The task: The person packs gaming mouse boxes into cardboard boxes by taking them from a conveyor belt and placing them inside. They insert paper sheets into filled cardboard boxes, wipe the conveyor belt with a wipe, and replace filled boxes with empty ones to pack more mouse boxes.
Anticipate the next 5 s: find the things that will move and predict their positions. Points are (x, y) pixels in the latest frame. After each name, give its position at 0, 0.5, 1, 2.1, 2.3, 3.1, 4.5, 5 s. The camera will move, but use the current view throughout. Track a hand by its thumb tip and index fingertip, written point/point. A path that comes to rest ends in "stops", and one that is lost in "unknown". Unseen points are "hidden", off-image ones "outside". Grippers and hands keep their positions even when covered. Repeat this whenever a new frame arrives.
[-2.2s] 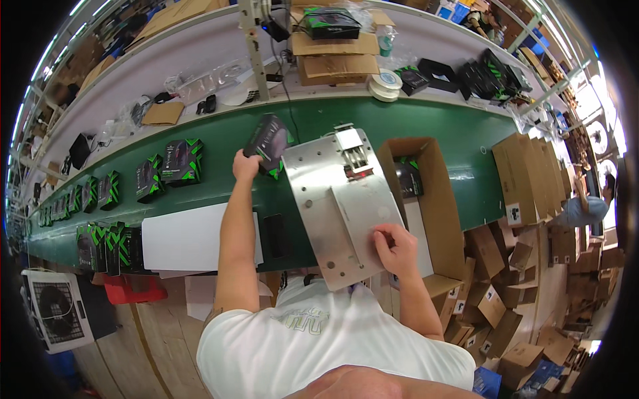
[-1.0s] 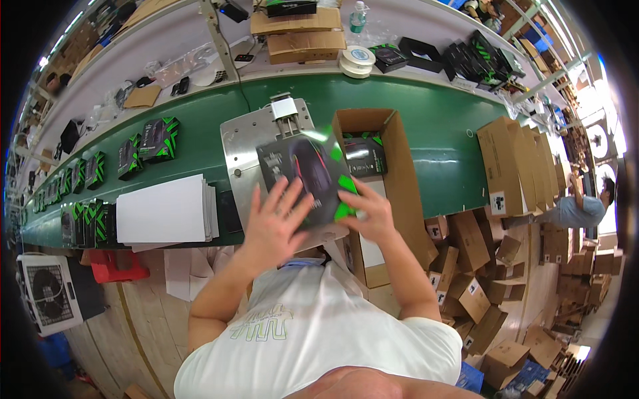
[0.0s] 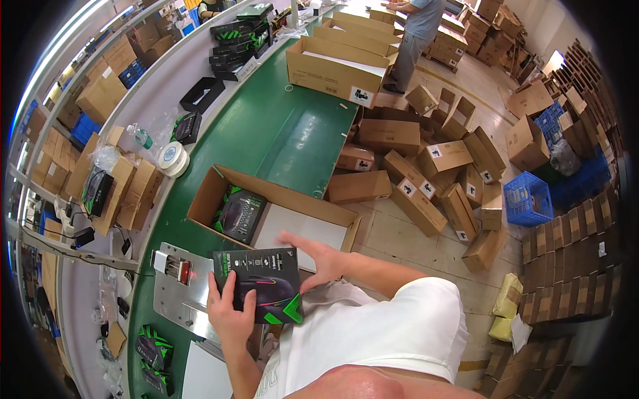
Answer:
black and green gaming mouse box: (257, 285) (203, 280) (240, 289) (244, 267) (261, 255) (282, 223) (274, 214) (274, 214)
black and green gaming mouse box: (153, 348) (153, 348) (153, 348) (153, 348) (153, 348) (153, 348) (160, 325) (178, 299)
left hand: (249, 294)/(228, 275) (187, 274)/(170, 267) (164, 319)/(168, 297) (263, 327)/(192, 312) (270, 307)/(216, 279) (258, 311)/(243, 302) (169, 326)/(162, 341) (188, 308)/(168, 305)
right hand: (297, 285)/(279, 244) (245, 291)/(217, 269) (292, 289)/(263, 255) (286, 239)/(259, 213) (305, 233)/(272, 206) (294, 217)/(303, 210) (262, 256)/(257, 239) (249, 272)/(245, 253)

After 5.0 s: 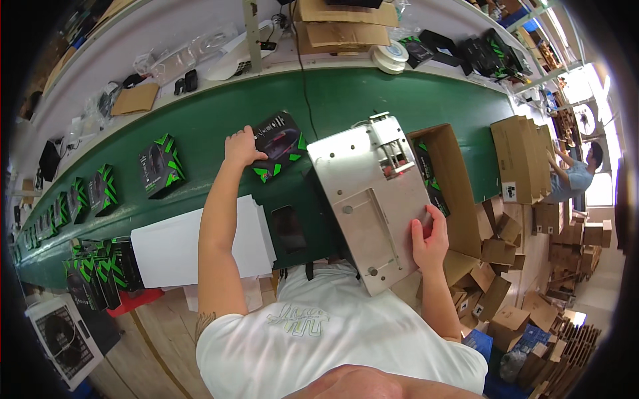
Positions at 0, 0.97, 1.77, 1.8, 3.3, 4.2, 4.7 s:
black and green gaming mouse box: (277, 145) (427, 244) (422, 219) (429, 226) (433, 252) (425, 249) (464, 256)
left hand: (265, 158)/(247, 133) (401, 270)/(360, 234) (420, 245)/(423, 212) (424, 256)/(430, 225) (403, 227)/(406, 203) (379, 254)/(383, 234) (475, 318)/(477, 295)
right hand: (417, 223)/(430, 209) (434, 281)/(461, 226) (440, 231)/(439, 191) (452, 234)/(448, 196) (443, 274)/(449, 227) (445, 254)/(446, 219) (452, 260)/(456, 220)

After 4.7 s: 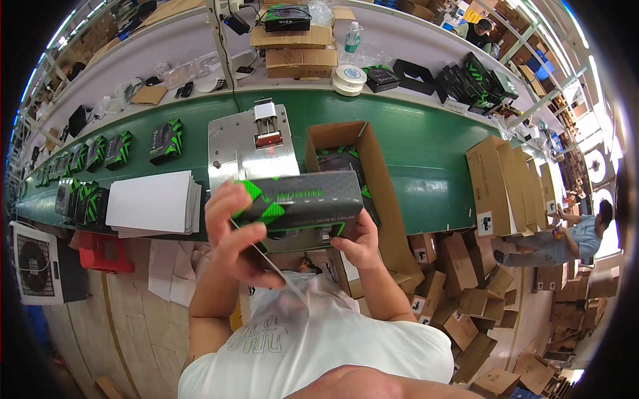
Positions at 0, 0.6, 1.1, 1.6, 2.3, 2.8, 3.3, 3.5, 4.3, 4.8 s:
black and green gaming mouse box: (298, 207) (408, 211) (377, 241) (378, 239) (384, 251) (389, 249) (363, 242) stops
black and green gaming mouse box: (166, 141) (166, 141) (166, 141) (166, 141) (166, 141) (166, 141) (166, 141) (166, 141) (184, 139) (191, 138)
left hand: (283, 283)/(254, 222) (224, 231)/(197, 214) (217, 211)/(207, 203) (228, 208)/(205, 200) (235, 259)/(218, 254) (233, 266)/(220, 258) (179, 215)/(175, 204) (179, 197)/(176, 186) (79, 133)/(111, 110) (184, 150)/(170, 152)
right hand: (330, 244)/(339, 198) (447, 214)/(445, 202) (400, 241)/(404, 233) (381, 235)/(396, 219) (388, 252)/(400, 243) (389, 248)/(391, 231) (368, 268)/(371, 274) (261, 280)/(263, 289) (230, 228)/(255, 231) (222, 231)/(247, 231)

